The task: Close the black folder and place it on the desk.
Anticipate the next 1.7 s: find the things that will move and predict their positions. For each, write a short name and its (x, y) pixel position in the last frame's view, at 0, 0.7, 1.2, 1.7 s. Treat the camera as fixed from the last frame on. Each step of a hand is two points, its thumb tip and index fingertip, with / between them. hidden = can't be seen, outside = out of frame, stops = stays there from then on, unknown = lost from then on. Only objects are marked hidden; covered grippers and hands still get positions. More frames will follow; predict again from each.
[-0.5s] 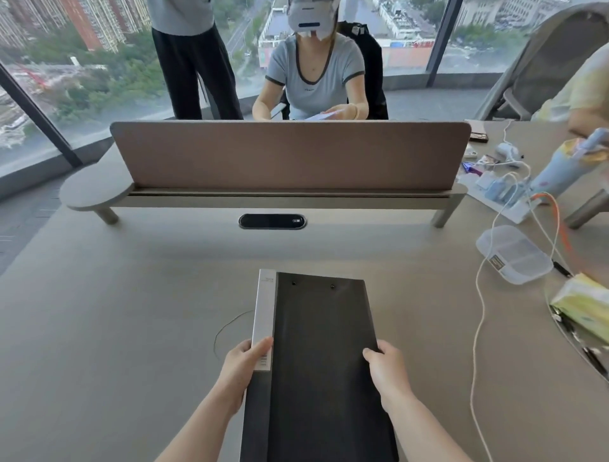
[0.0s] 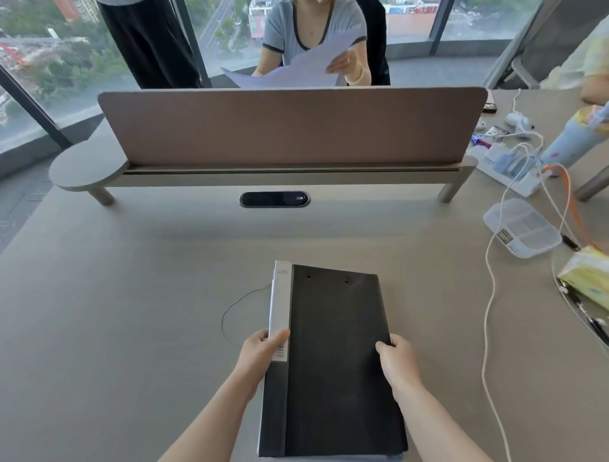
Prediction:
black folder with white spine label: (332, 356) (333, 355) (321, 328) (311, 314)
left hand: (288, 332)/(289, 341) (291, 327)/(287, 343) (281, 305)/(280, 317) (271, 292)/(271, 306)
right hand: (380, 351)/(373, 350) (386, 359)/(390, 349) (373, 332)/(366, 325) (358, 313)/(354, 311)

